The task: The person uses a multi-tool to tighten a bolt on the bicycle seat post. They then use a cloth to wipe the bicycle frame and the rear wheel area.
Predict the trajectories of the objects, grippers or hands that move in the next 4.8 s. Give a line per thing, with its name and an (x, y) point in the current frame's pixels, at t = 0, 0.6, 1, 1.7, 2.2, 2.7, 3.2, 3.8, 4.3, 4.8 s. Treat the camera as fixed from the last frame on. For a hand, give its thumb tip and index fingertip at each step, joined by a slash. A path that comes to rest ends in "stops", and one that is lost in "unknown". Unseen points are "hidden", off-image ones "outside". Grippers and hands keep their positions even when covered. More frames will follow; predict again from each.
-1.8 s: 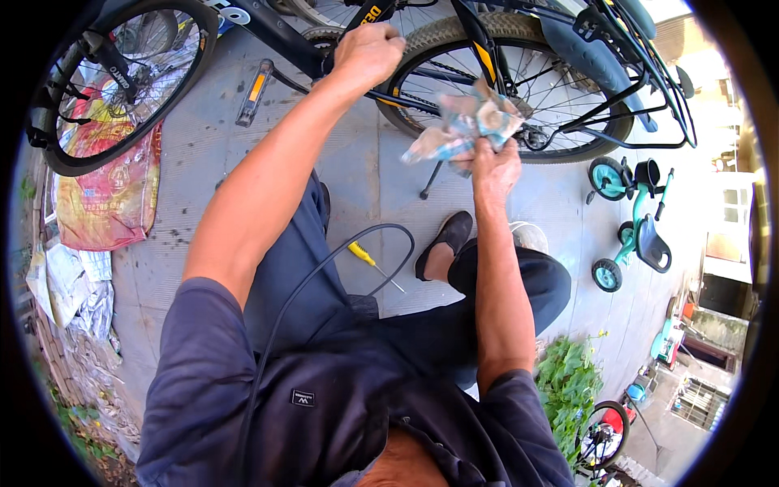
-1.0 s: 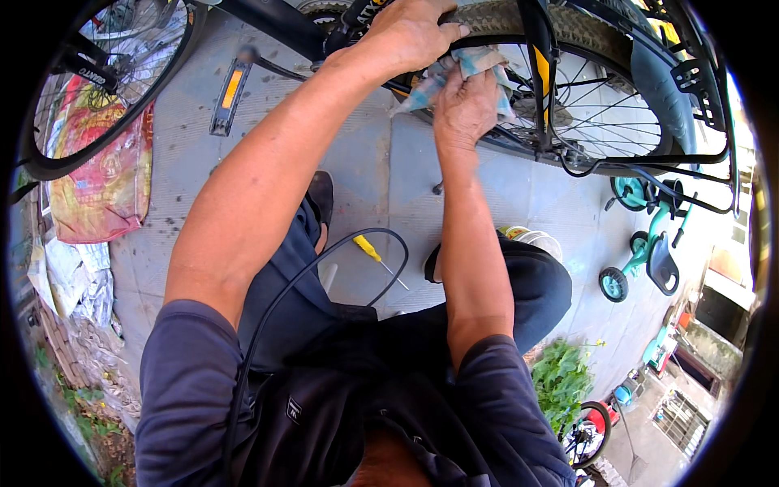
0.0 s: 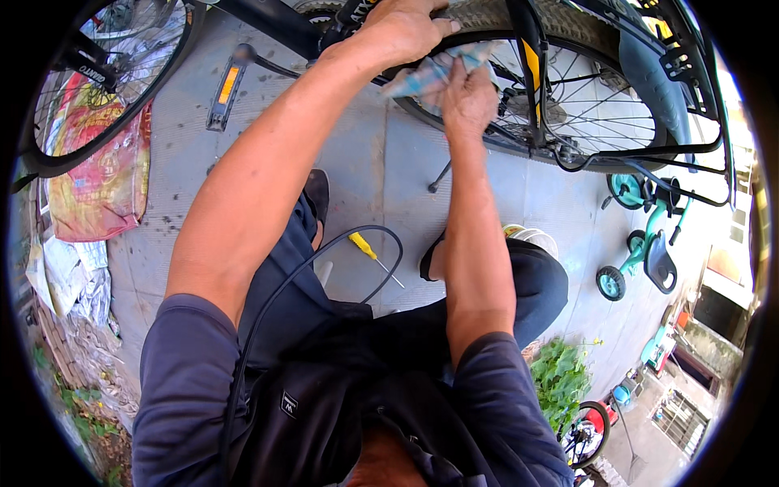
blue and pink checked cloth: (443, 72) (468, 77) (455, 70) (458, 72) (481, 109) (476, 95) (481, 96) (433, 79) (451, 80) (472, 110)
right hand: (460, 63)/(467, 71) (505, 77)/(513, 82) (489, 64)/(495, 66) (491, 62)/(502, 63) (507, 114)/(513, 117) (482, 95)/(504, 87) (489, 111)/(506, 98) (426, 83)/(448, 59) (448, 85)/(464, 77) (472, 126)/(491, 102)

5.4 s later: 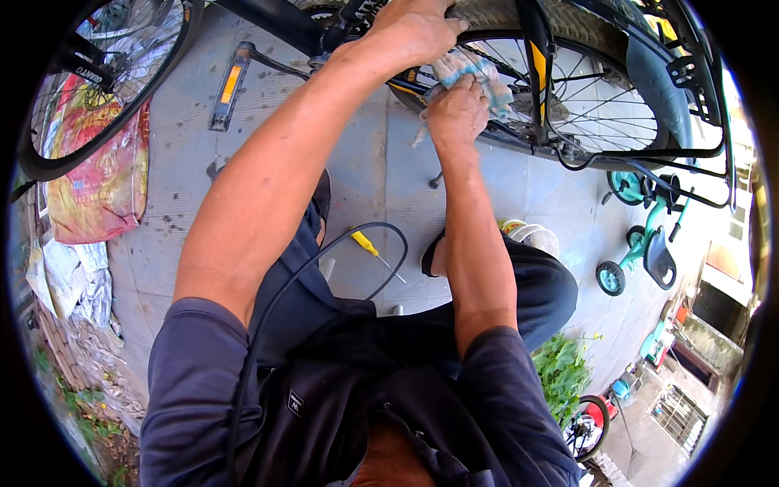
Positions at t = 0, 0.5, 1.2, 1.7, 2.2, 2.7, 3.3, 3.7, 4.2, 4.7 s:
blue and pink checked cloth: (469, 75) (449, 76) (472, 93) (461, 93) (410, 159) (434, 120) (395, 104) (394, 101) (394, 103) (377, 118)
right hand: (444, 88)/(467, 80) (432, 88)/(447, 77) (459, 99)/(478, 93) (450, 100)/(467, 93) (429, 159)/(429, 152) (461, 104)/(459, 88) (422, 87)/(433, 79) (413, 82)/(439, 82) (417, 82)/(428, 81) (398, 108)/(406, 104)

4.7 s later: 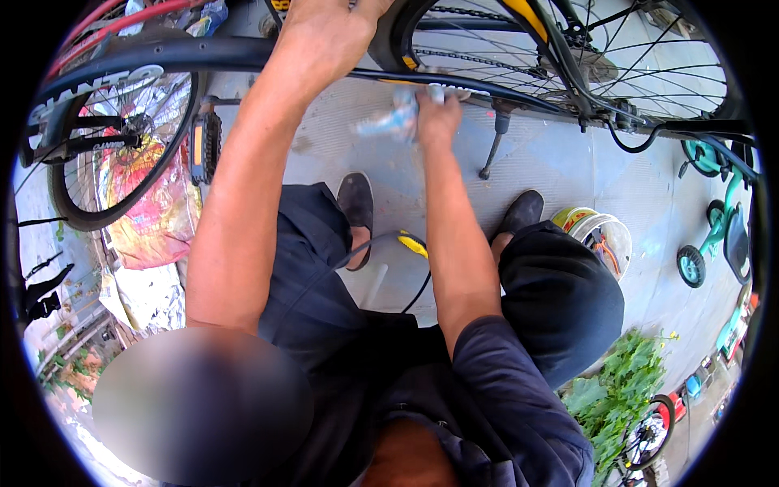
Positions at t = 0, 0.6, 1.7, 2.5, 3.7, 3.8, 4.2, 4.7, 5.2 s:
blue and pink checked cloth: (404, 113) (409, 112) (413, 117) (444, 84) (422, 100) (422, 99) (438, 121) (478, 64) (493, 58)
right hand: (424, 97)/(434, 91) (428, 95)/(428, 86) (426, 102)/(427, 91) (468, 81)/(476, 71) (455, 80)/(459, 78) (449, 85)/(459, 85) (458, 109)/(462, 102) (501, 42)/(514, 31) (534, 39)/(538, 37)

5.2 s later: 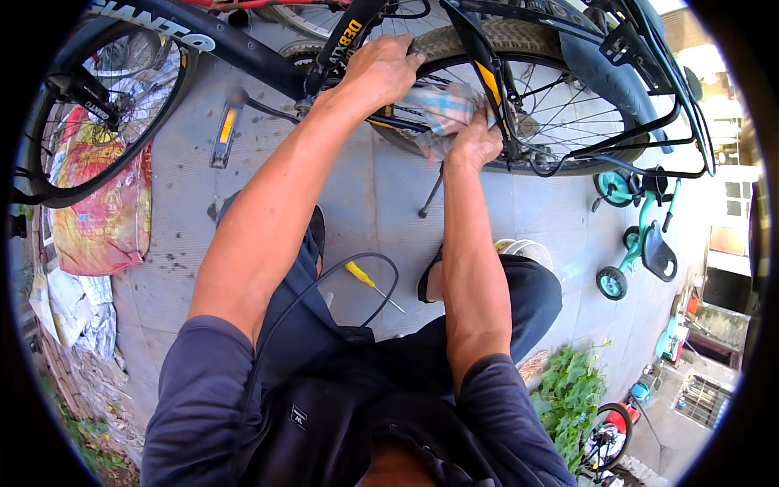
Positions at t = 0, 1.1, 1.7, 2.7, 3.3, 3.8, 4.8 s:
blue and pink checked cloth: (446, 112) (421, 98) (516, 141) (502, 116) (504, 109) (521, 95) (549, 91)
right hand: (477, 100)/(479, 99) (442, 92)/(449, 81) (530, 136)/(538, 132) (509, 98)/(518, 97) (508, 92)/(518, 100) (555, 77)/(556, 79) (581, 89)/(581, 94)

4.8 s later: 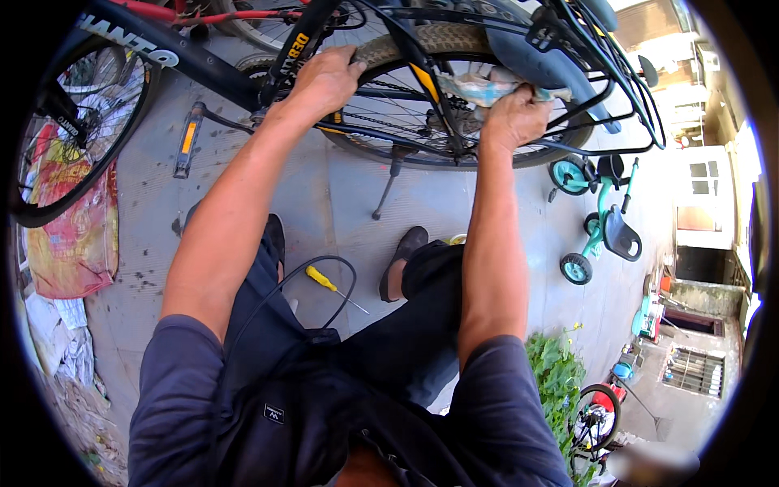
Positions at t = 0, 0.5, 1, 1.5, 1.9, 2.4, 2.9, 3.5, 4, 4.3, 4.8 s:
blue and pink checked cloth: (493, 89) (470, 99) (486, 123) (480, 139) (511, 120) (498, 119) (482, 124) (490, 133) (539, 177) (553, 174) (547, 125)
left hand: (361, 63)/(351, 48) (358, 63)/(348, 47) (462, 163)/(480, 108) (461, 131)/(455, 97) (500, 123)/(498, 94) (513, 94)/(519, 78) (500, 101)/(492, 90) (497, 104)/(491, 95) (541, 174)/(527, 178) (558, 123)/(540, 105) (541, 120)/(536, 118)
right hand: (525, 84)/(525, 89) (491, 107)/(490, 106) (502, 133)/(499, 125) (517, 175)/(511, 166) (522, 168)/(512, 163) (541, 199)/(531, 197) (533, 200)/(525, 198) (518, 195)/(511, 191) (550, 195)/(537, 183) (552, 178)/(553, 175) (555, 118)/(553, 121)

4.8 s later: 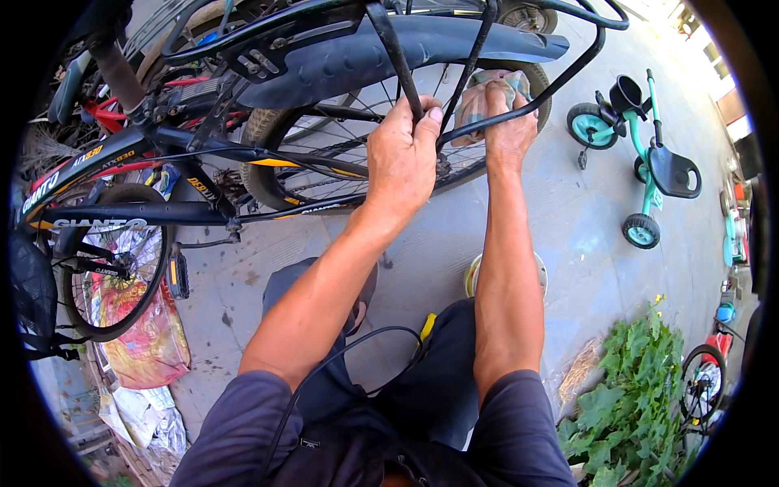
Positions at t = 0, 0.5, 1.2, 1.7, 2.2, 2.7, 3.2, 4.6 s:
blue and pink checked cloth: (489, 100) (494, 103) (488, 115) (487, 92) (469, 122) (490, 95) (460, 108) (453, 126)
right hand: (489, 86)/(499, 89) (478, 92)/(484, 97) (472, 99)/(476, 99) (462, 87)/(480, 85) (439, 116)/(452, 110) (469, 77)/(486, 77) (458, 91)/(456, 88) (433, 109)/(440, 103)

